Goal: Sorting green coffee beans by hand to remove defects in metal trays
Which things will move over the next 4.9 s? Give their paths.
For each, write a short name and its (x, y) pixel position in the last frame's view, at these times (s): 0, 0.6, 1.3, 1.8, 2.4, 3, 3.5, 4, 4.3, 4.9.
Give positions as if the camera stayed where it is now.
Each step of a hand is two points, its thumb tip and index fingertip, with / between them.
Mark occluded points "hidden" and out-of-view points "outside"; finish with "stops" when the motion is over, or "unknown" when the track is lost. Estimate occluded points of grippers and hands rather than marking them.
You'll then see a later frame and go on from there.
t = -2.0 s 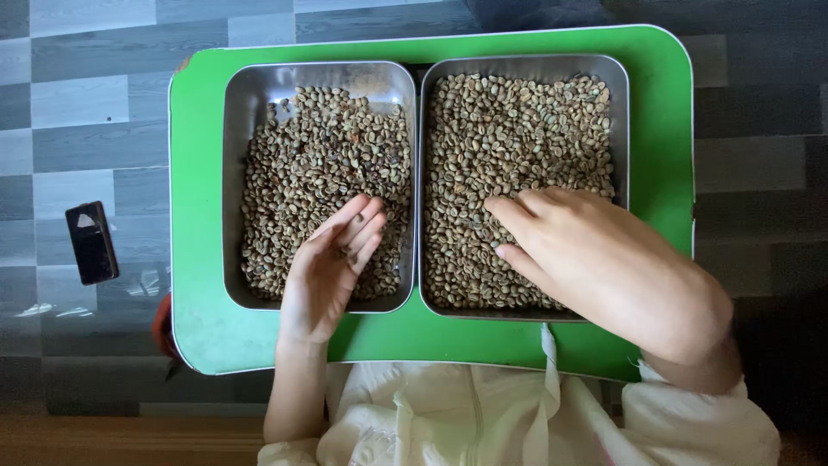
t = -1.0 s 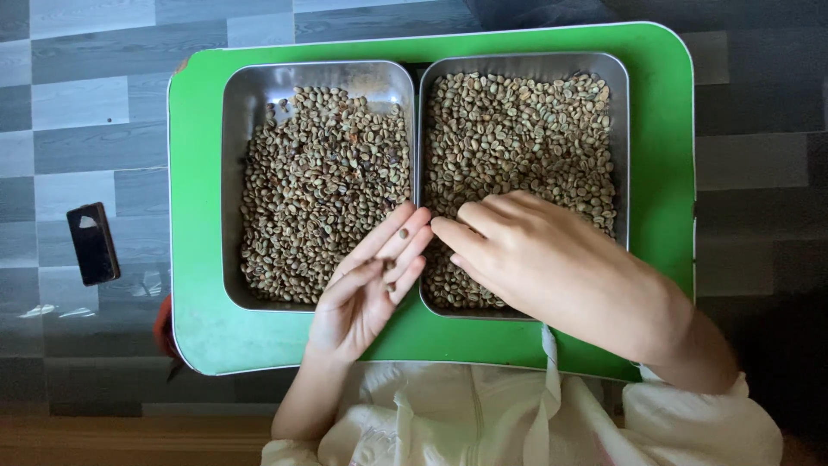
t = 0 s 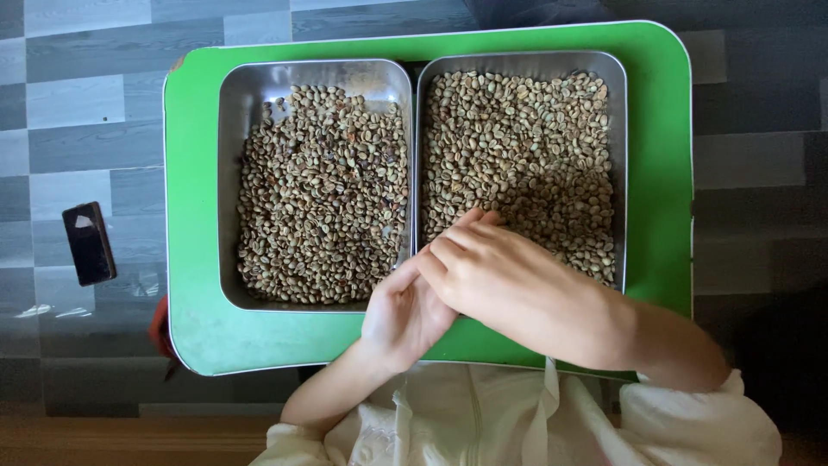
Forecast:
small handful of green coffee beans: hidden (458, 247) (454, 262) (452, 272) hidden hidden hidden hidden hidden hidden
left hand: (438, 255)/(476, 215) (463, 304)/(471, 227) (462, 263)/(476, 239) (447, 246)/(467, 235) (430, 245)/(477, 209) (455, 258)/(491, 207) (472, 270)/(457, 244) (458, 268)/(448, 240) (441, 269)/(435, 260) (431, 256)/(431, 244)
right hand: (465, 277)/(443, 277) (487, 241)/(511, 243) (493, 275)/(504, 254) (498, 266)/(490, 256) (461, 278)/(443, 279) (511, 231)/(521, 233) (499, 270)/(487, 264) (472, 276)/(450, 254) (454, 274)/(465, 269) (472, 241)/(460, 251)

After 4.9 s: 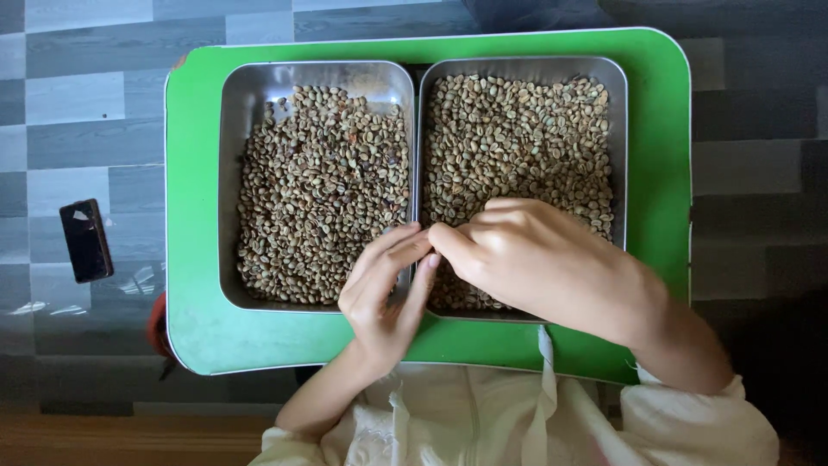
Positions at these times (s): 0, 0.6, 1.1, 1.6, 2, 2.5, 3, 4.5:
left hand: (431, 256)/(430, 245) (346, 228)/(342, 226) (384, 261)/(385, 237) (368, 283)/(377, 242) (335, 248)/(312, 181) (354, 256)/(349, 204) (355, 232)/(333, 237) (312, 238)/(305, 177)
right hand: (472, 242)/(460, 252) (433, 250)/(437, 243) (468, 246)/(457, 229) (469, 242)/(463, 225) (473, 239)/(474, 229) (479, 235)/(478, 220) (483, 235)/(482, 215) (434, 251)/(377, 226)

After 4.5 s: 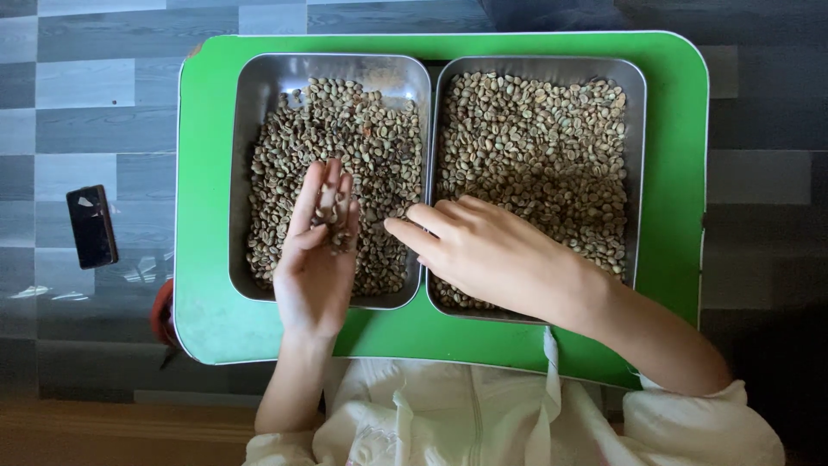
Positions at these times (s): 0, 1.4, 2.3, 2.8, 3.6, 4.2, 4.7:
small handful of green coffee beans: (333, 220) (390, 279) (420, 295) (439, 302) (445, 261) (457, 263) (466, 265)
left hand: (324, 229)/(319, 168) (355, 237)/(412, 214) (384, 257)/(444, 235) (405, 255)/(453, 246) (420, 238)/(478, 201) (435, 248)/(436, 267) (435, 232)/(494, 213)
right hand: (445, 247)/(390, 220) (421, 254)/(396, 255) (472, 275)/(422, 273) (480, 277)/(429, 266) (487, 307)/(458, 299) (440, 259)/(428, 265) (533, 263)/(476, 245)

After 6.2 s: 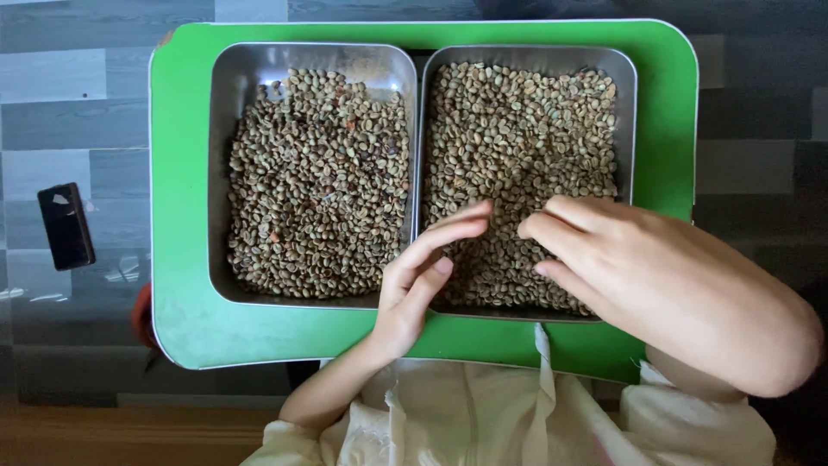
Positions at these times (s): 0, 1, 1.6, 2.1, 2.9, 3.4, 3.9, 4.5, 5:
small handful of green coffee beans: hidden hidden hidden hidden hidden hidden (314, 203) (379, 230) (374, 250)
left hand: (448, 261)/(485, 231) (355, 312)/(370, 310) (346, 273)/(352, 253) (331, 219)/(347, 193) (353, 244)/(363, 192) (342, 247)/(356, 223) (308, 199)/(324, 186) (351, 223)/(389, 197) (343, 253)/(383, 211)
right hand: (543, 277)/(541, 257) (538, 270)/(537, 254) (528, 273)/(543, 244) (530, 266)/(540, 237) (529, 270)/(546, 240) (531, 268)/(544, 238) (520, 277)/(515, 245) (488, 280)/(488, 255) (449, 261)/(395, 251)

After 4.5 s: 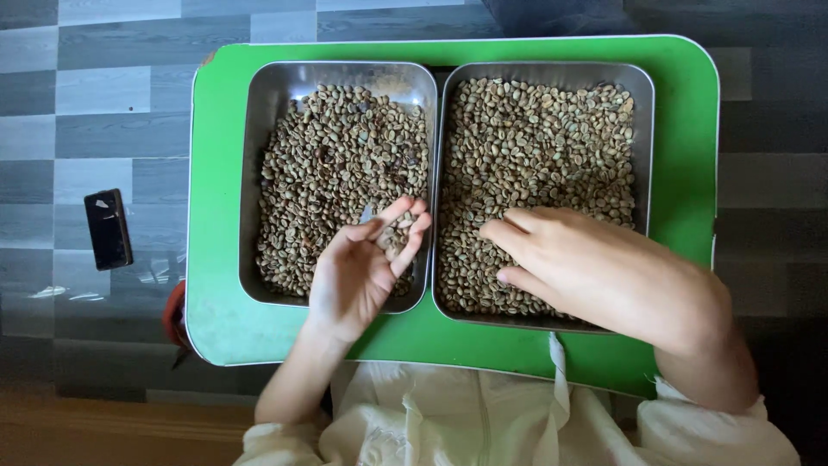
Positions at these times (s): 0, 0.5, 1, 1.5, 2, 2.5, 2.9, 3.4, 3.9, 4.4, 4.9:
small handful of green coffee beans: (397, 234) (392, 253) (372, 263) (372, 266) (400, 280) (436, 295) (458, 312) (477, 294) (491, 285) hidden hidden
left hand: (371, 227)/(408, 203) (362, 255)/(401, 216) (343, 262)/(382, 220) (343, 262)/(383, 223) (366, 263)/(414, 227) (399, 273)/(442, 256) (433, 304)/(441, 298) (478, 302)/(498, 267) (482, 272)/(512, 265) (471, 274)/(494, 275) (453, 274)/(501, 235)
right hand: (502, 284)/(502, 260) (464, 265)/(412, 254) (463, 254)/(388, 239) (483, 240)/(417, 212) (444, 267)/(398, 265) (451, 269)/(435, 266) (427, 264)/(382, 222) (529, 300)/(496, 297) (515, 273)/(496, 264) (472, 277)/(496, 257) (497, 277)/(503, 249)

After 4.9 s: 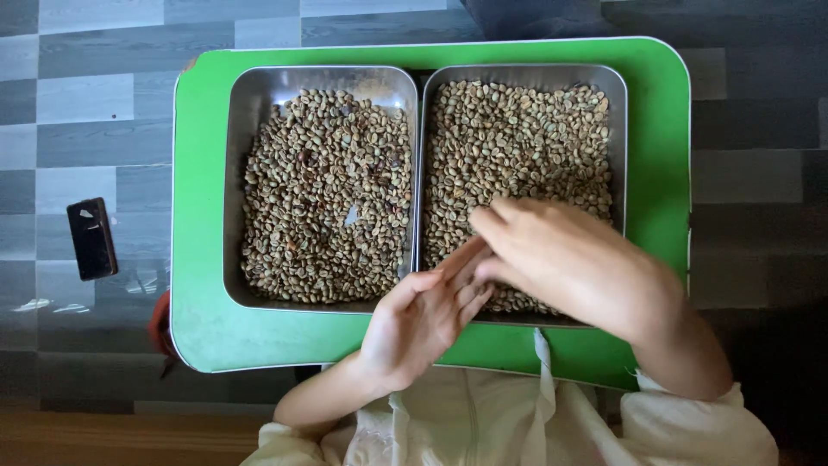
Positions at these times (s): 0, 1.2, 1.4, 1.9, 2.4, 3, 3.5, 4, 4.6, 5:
small handful of green coffee beans: hidden hidden hidden hidden hidden (339, 224) (375, 254) (392, 283) hidden hidden
left hand: (438, 273)/(485, 234) (301, 167)/(285, 120) (295, 178)/(302, 144) (337, 222)/(345, 196) (328, 211)/(337, 195) (323, 215)/(355, 200) (354, 251)/(380, 244) (366, 284)/(396, 265) (434, 260)/(479, 233) (427, 312)/(474, 275)
right hand: (482, 276)/(488, 248) (517, 241)/(517, 225) (516, 247)/(513, 220) (507, 253)/(502, 218) (507, 253)/(500, 216) (503, 255)/(496, 222) (452, 252)/(387, 229) (429, 263)/(407, 263) (451, 242)/(425, 224) (502, 224)/(479, 204)

